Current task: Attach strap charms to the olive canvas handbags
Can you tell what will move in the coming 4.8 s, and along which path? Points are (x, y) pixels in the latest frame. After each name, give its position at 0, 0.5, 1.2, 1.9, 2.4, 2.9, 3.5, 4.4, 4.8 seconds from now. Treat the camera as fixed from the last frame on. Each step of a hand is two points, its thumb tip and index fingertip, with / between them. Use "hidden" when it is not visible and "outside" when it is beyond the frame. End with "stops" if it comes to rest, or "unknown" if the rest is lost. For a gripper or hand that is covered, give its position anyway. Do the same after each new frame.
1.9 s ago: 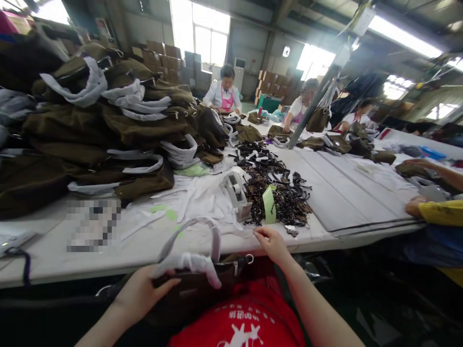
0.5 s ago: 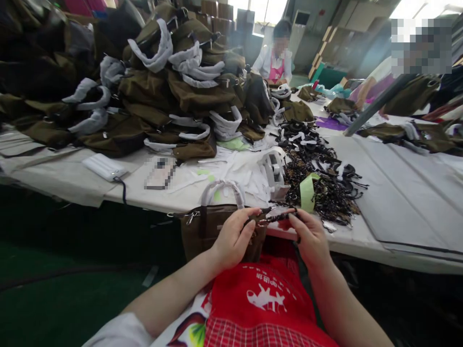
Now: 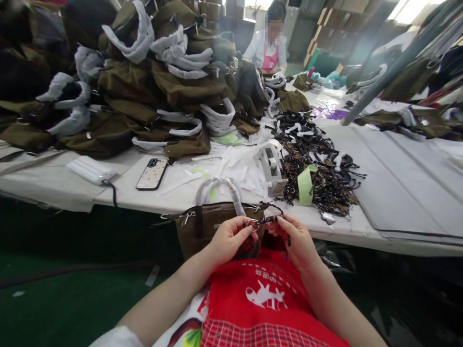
olive canvas handbag: (210, 231) (210, 231) (210, 231) (223, 240) (218, 241) (202, 235) (208, 244) (217, 247) (216, 252)
dark cord strap charm: (265, 219) (256, 224) (263, 229) (248, 240) (236, 229) hidden hidden hidden hidden
left hand: (257, 228)/(257, 229) (253, 226)/(254, 226) (257, 229)/(260, 232) (243, 205)/(239, 206) (238, 198)/(232, 201) (236, 215)/(232, 221) (230, 219)/(227, 225) (222, 278)/(220, 276) (213, 281)/(209, 278)
right hand: (277, 218)/(272, 221) (273, 223)/(270, 223) (269, 230)/(263, 237) (253, 238)/(261, 253) (239, 230)/(242, 235) unknown

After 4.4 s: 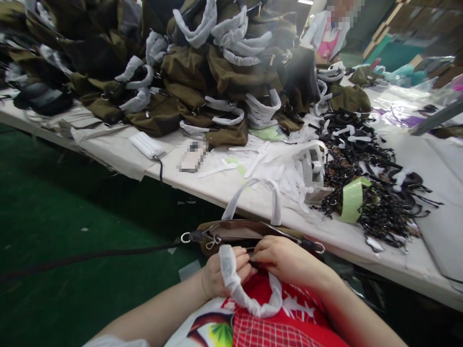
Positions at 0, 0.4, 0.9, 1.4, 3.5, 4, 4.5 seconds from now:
olive canvas handbag: (250, 241) (249, 245) (247, 250) (251, 251) hidden (244, 234) (222, 206)
olive canvas handbag: (223, 135) (223, 135) (223, 135) (223, 135) hidden (287, 168) (258, 207)
left hand: (249, 272)/(248, 269) (241, 272)/(238, 268) (234, 270)/(230, 274) (222, 274)/(217, 266) unknown
right hand: (260, 267)/(249, 272) (256, 273)/(247, 271) (249, 285)/(240, 275) (259, 286)/(247, 275) unknown

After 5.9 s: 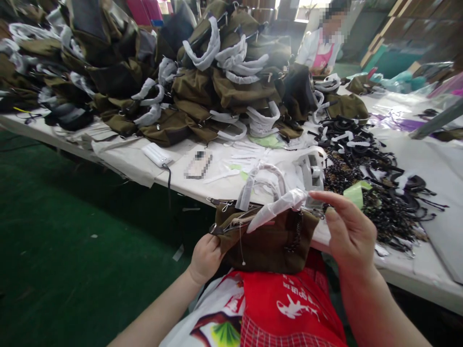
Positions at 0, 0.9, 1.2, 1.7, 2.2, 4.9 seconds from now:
olive canvas handbag: (266, 241) (254, 234) (259, 237) (258, 241) (258, 240) (283, 217)
left hand: (229, 243)/(232, 237) (250, 206)/(243, 212) (247, 213)/(245, 216) (240, 202)/(239, 208) (249, 207)/(249, 213) (319, 140)/(311, 135)
right hand: (326, 211)/(316, 196) (262, 260)/(273, 257) (238, 242)/(227, 231) (251, 205)/(242, 219) (251, 206)/(247, 216) (282, 225)/(276, 231)

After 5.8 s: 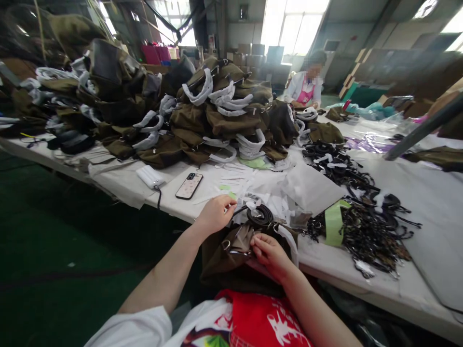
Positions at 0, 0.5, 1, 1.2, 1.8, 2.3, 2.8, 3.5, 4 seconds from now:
olive canvas handbag: (242, 262) (270, 236) (254, 256) (243, 265) (239, 270) (233, 265) (236, 266) (240, 267) (243, 267)
right hand: (256, 238)/(254, 244) (249, 233)/(246, 238) (250, 229)/(246, 237) (246, 231)/(245, 239) (241, 232)/(241, 243) (256, 231)/(246, 235) (253, 240)/(249, 239) (253, 250)/(246, 250) (254, 247)/(248, 251)

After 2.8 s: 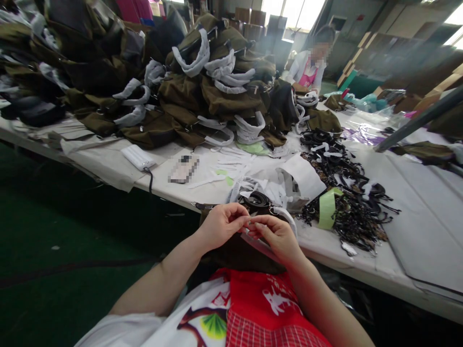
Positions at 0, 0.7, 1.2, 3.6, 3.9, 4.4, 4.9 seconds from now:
olive canvas handbag: (242, 251) (246, 251) (249, 251) hidden (249, 244) (248, 249) hidden
coiled black shoulder strap: (257, 202) (257, 202) (257, 202) hidden (255, 195) (251, 194) (244, 210)
left hand: (251, 219)/(249, 221) (252, 226)/(251, 231) (254, 224)/(252, 230) (227, 208)/(241, 207) (204, 199)/(212, 192) (237, 233)/(246, 213) unknown
right hand: (254, 225)/(249, 223) (254, 234)/(245, 234) (254, 231)/(247, 235) unknown

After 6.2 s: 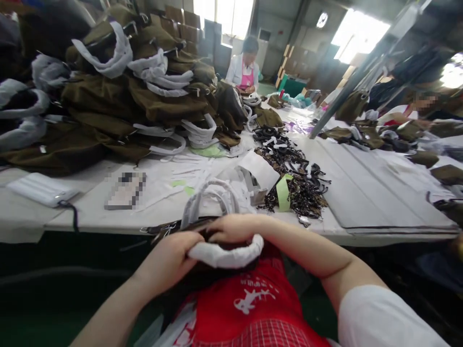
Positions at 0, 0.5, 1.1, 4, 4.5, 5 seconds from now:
olive canvas handbag: (213, 265) (209, 255) (207, 267) hidden hidden hidden
olive canvas handbag: (170, 106) (170, 106) (170, 106) (170, 106) (169, 99) (198, 132)
left hand: (198, 254)/(207, 250) (182, 227)/(159, 213) (157, 294)/(156, 289) (158, 178)/(155, 176) (168, 115)/(163, 103) (190, 172)/(194, 162)
right hand: (213, 237)/(210, 236) (243, 226)/(245, 208) (252, 265)/(243, 249) unknown

